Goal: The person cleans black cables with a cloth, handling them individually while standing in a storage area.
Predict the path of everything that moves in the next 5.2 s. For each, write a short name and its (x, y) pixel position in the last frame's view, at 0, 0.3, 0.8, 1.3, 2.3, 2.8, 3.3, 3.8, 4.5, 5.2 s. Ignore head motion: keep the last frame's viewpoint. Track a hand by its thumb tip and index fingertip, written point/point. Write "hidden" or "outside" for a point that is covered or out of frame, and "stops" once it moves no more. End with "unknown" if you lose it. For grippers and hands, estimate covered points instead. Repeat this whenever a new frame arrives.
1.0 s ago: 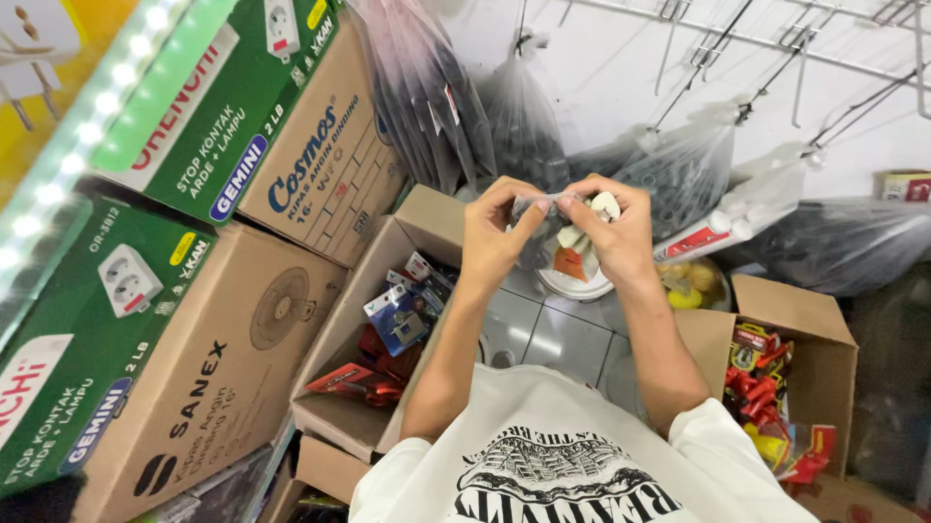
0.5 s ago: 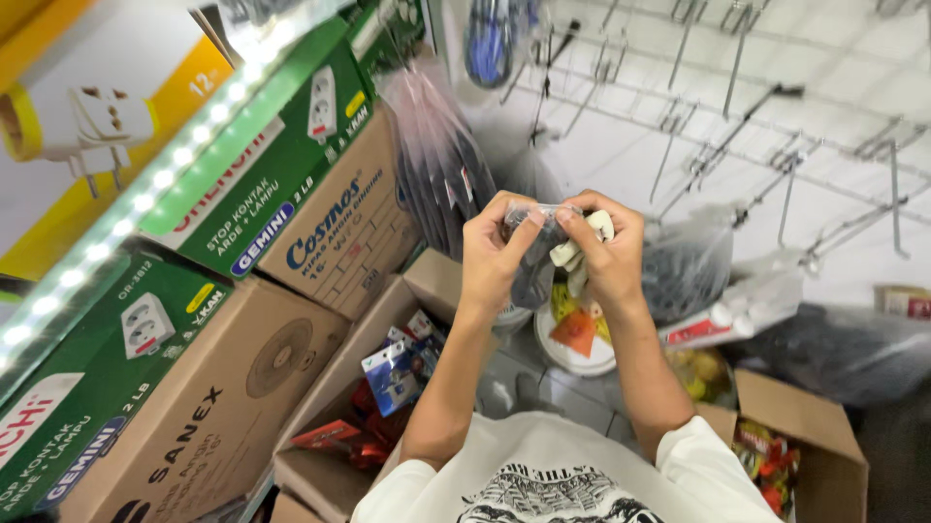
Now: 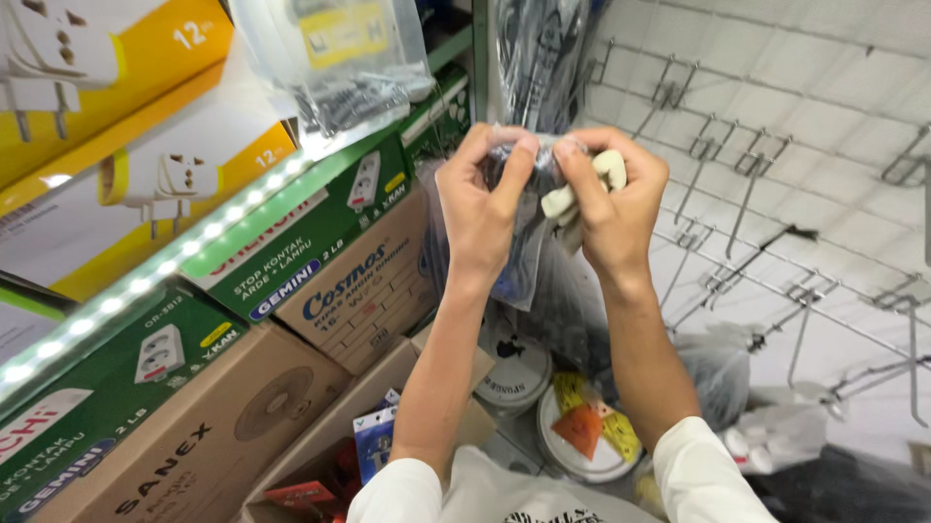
black cable in clear plastic bag: (524, 225) (521, 140) (526, 70) (522, 62) (526, 57) (530, 63) (547, 50) (522, 39) (522, 39) hidden
off-white cloth: (588, 186) (576, 79) outside outside outside outside (588, 5) (544, 130) (546, 396) (509, 482)
left hand: (530, 145)/(532, 147) (513, 31)/(517, 31) outside outside outside outside outside (496, 85)/(495, 52) (497, 390)/(504, 375) (442, 500)/(450, 488)
right hand: (564, 148)/(562, 151) (549, 32)/(548, 37) outside outside outside outside outside (520, 127)/(539, 126) (523, 387)/(534, 375) (501, 478)/(507, 455)

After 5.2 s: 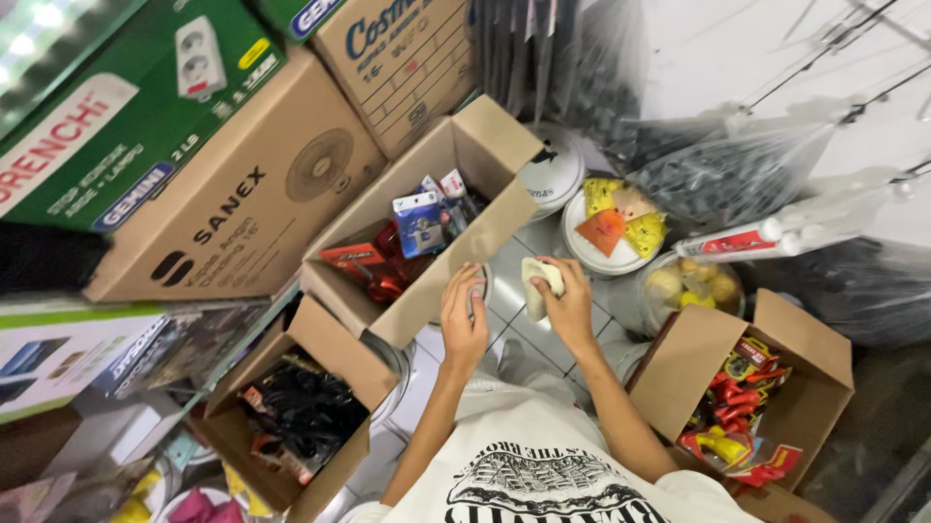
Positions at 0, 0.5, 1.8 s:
off-white cloth: (540, 283) (482, 285) (452, 223)
left hand: (474, 292)/(483, 281) (407, 279)/(416, 272) (423, 240)/(405, 209)
right hand: (532, 280)/(541, 259) (485, 276)/(490, 271) (454, 213)/(461, 213)

